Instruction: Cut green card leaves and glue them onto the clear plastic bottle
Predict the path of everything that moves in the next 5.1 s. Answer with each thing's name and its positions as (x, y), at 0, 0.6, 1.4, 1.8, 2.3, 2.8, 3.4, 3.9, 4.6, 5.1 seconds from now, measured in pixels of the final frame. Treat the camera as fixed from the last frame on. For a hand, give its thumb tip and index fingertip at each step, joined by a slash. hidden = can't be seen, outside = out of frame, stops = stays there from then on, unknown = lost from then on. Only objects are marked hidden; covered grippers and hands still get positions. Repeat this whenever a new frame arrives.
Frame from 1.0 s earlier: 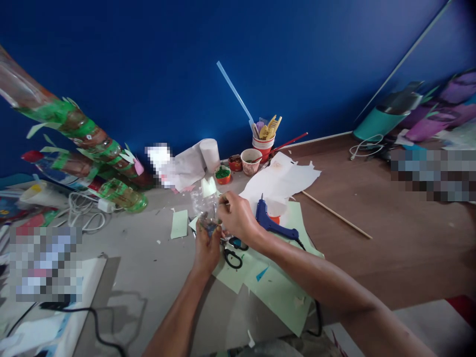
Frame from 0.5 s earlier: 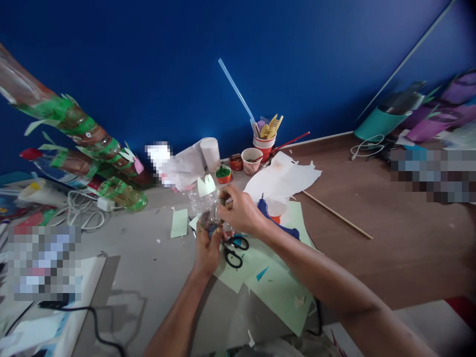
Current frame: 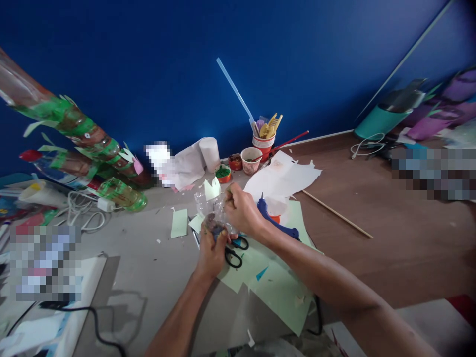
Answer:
clear plastic bottle with green card leaves: (213, 207) (211, 207) (211, 208) (208, 206) (204, 207) (207, 206) (203, 204) (201, 204) (203, 206) (208, 206)
left hand: (225, 228)/(223, 226) (223, 229)/(220, 225) (224, 228)/(222, 229) (221, 226)/(220, 226) (221, 227)/(216, 225) (219, 226)/(213, 219) (212, 225)/(214, 223) (213, 223)/(211, 223) (216, 226)/(207, 216) (219, 227)/(206, 215)
right hand: (229, 205)/(225, 201) (227, 210)/(227, 206) (227, 209)/(225, 205) (227, 204)/(222, 200) (222, 208)/(218, 212) (223, 210)/(224, 209) (227, 195)/(227, 197) (223, 204)/(214, 204) (220, 207)/(218, 209) (226, 207)/(224, 209)

